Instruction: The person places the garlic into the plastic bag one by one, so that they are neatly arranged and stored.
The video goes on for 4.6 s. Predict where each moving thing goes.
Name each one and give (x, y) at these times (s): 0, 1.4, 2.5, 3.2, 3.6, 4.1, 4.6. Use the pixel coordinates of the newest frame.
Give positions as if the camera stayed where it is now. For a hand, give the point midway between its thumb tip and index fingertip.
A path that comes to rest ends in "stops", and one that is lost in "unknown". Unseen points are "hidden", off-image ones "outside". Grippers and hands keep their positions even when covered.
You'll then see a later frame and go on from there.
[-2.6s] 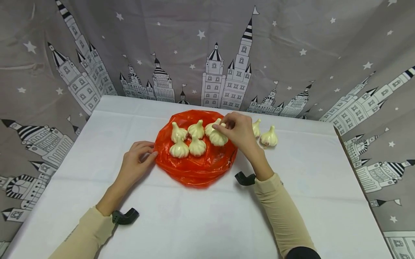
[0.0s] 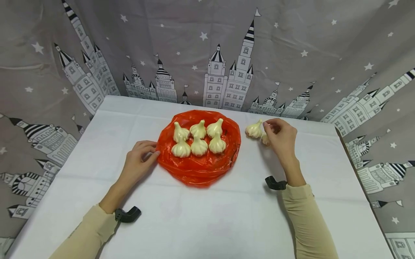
white garlic bulb: (265, 139) (269, 139) (263, 133) (240, 141) (230, 146) (217, 154) (207, 161)
right hand: (259, 122) (266, 127) (260, 121) (236, 129) (224, 135) (209, 144) (197, 150)

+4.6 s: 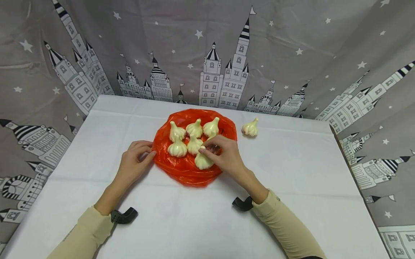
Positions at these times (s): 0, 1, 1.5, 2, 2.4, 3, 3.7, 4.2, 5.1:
white garlic bulb: (204, 160) (191, 164) (190, 163) stops
right hand: (194, 150) (181, 155) (180, 153) (187, 144) (199, 134) (232, 117) (250, 113) (249, 117) (248, 120)

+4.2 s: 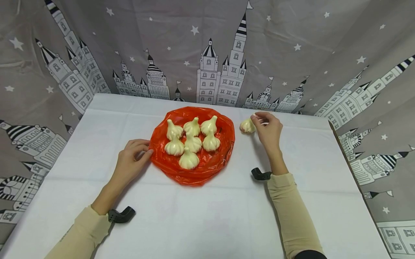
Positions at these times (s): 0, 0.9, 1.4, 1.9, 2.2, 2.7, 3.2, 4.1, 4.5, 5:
white garlic bulb: (247, 126) (248, 125) (245, 123) (229, 126) (218, 132) (210, 144) (208, 155) (209, 158) stops
right hand: (247, 114) (246, 117) (243, 114) (224, 115) (212, 122) (201, 136) (198, 147) (199, 146) (209, 125) (226, 126)

